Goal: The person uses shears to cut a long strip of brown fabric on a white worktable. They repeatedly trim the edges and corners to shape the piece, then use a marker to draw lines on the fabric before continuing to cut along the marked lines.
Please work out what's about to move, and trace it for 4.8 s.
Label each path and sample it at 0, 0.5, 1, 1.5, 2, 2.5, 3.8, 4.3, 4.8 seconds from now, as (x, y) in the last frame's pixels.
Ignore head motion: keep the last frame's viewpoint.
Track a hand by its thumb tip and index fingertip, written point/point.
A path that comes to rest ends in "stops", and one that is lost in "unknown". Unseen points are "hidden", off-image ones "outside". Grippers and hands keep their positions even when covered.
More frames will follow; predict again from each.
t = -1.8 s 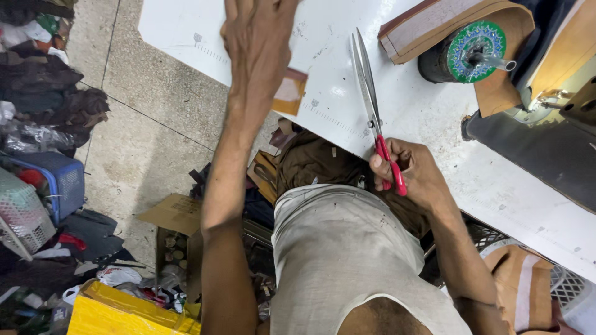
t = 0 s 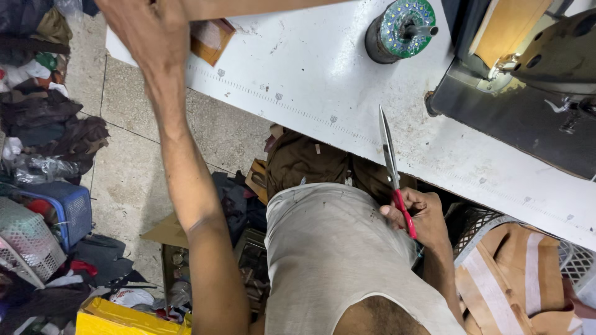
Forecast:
red-handled shears: (394, 179) (359, 154) (338, 137) (344, 142) (344, 128) (522, 167) (517, 187) stops
long brown fabric strip with white lining: (247, 6) (222, 30) (222, 31) (226, 35) (229, 39) (233, 46) hidden hidden (336, 29)
black thread spool with green top: (400, 32) (400, 32) (400, 32) (400, 32) (400, 32) (400, 32) (400, 32) (400, 32) (435, 28)
left hand: outside (248, 34)/outside (321, 51)/(319, 43) (323, 35)/(319, 31) (315, 35)/(308, 21) (413, 202)/(443, 186) unknown
right hand: (383, 209)/(394, 213) (357, 191)/(373, 197) (344, 164)/(341, 182) (354, 173)/(347, 185) (353, 157)/(356, 174) (504, 206)/(524, 202) (391, 315)/(371, 252) outside/(509, 233) (403, 35)/outside

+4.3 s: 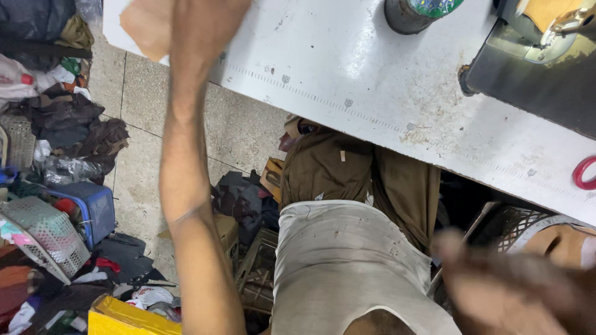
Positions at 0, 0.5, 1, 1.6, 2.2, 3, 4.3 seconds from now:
red-handled shears: (585, 173) (585, 173) outside (572, 169) (392, 194) (379, 193) (379, 193)
long brown fabric strip with white lining: hidden (352, 8) (359, 21) (358, 54) (357, 50) (340, 36) (346, 52)
black thread spool with green top: (419, 13) outside outside stops
right hand: outside (430, 5)/outside (593, 164)/outside (550, 219)/(550, 217) (427, 235)/(404, 238) (396, 223)/(387, 231) (376, 227)/(383, 236)

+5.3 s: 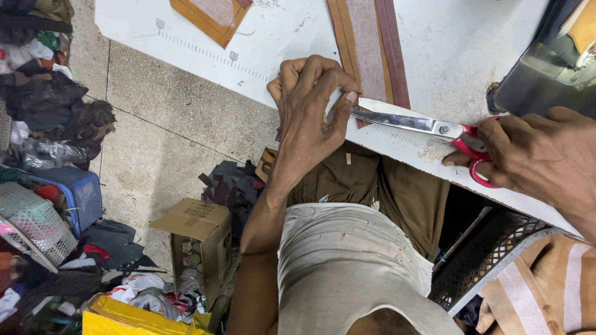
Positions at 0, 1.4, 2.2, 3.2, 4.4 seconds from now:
red-handled shears: (445, 130) (479, 181) (465, 167) (481, 160) (461, 162)
long brown fabric strip with white lining: (368, 47) (376, 114) (380, 132) (377, 133) (374, 127)
left hand: (357, 93)/(353, 90) (367, 109)/(379, 73) (384, 109)/(403, 99) (399, 97)/(400, 95) (396, 85)/(389, 87)
right hand: (481, 169)/(499, 124) (469, 215)/(510, 202) (469, 204)/(506, 180) (498, 199)/(519, 172) (478, 201)/(499, 185)

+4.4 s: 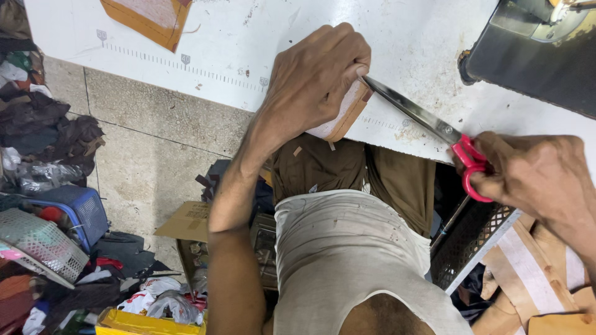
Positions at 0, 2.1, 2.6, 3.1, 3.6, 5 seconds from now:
red-handled shears: (447, 133) (424, 220) (403, 207) (421, 164) (406, 147) (395, 134)
long brown fabric strip with white lining: (346, 112) hidden outside outside outside outside
right hand: (466, 172)/(487, 152) (432, 258)/(432, 249) (416, 248)/(420, 229) (434, 211)/(434, 198) (421, 191)/(425, 187) (410, 179)/(443, 179)

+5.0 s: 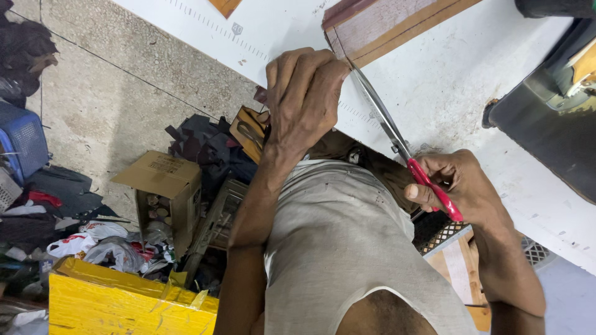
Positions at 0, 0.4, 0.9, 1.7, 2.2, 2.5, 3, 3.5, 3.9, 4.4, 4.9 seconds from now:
red-handled shears: (401, 147) (398, 148) (400, 149) (391, 145) (394, 140) (395, 136) (429, 98) (422, 84) (400, 150) (422, 174) (451, 169)
long brown fabric strip with white lining: (396, 20) (388, 26) (390, 25) (387, 26) (388, 20) (390, 22) (412, 9) (393, 30) (406, 32) (352, 51) (317, 64)
left hand: (341, 69)/(342, 65) (340, 70)/(342, 66) (342, 70)/(342, 64) (343, 71)/(340, 62) (343, 69)/(338, 60) (337, 53)/(332, 47) (337, 29)/(328, 24) (333, 20)/(328, 12) (324, 18)/(307, 23) outside (389, 141)/(397, 136)
right hand: (405, 192)/(431, 198) (397, 187)/(421, 197) (404, 188)/(420, 196) (395, 183)/(406, 190) (400, 178)/(415, 189) (398, 175)/(413, 184) (438, 134)/(469, 112) (452, 126)/(481, 102) (424, 174)/(425, 160) (405, 195)/(426, 203) (429, 196)/(457, 186)

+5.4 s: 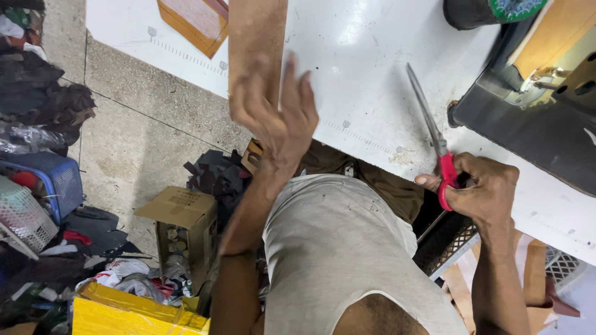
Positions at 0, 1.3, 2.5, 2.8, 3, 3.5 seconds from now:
red-handled shears: (441, 147) (412, 189) (411, 171) (409, 163) (414, 161) (417, 156)
long brown fabric strip with white lining: (256, 47) (270, 60) (254, 87) stops
left hand: (309, 71)/(295, 57) (358, 116)/(371, 104) (352, 103)/(359, 102) (359, 106)/(358, 101) stops
right hand: (421, 175)/(453, 172) (394, 217)/(425, 202) (408, 202)/(437, 191) (417, 191)/(434, 178) (425, 193)/(441, 174) (427, 188)/(446, 165)

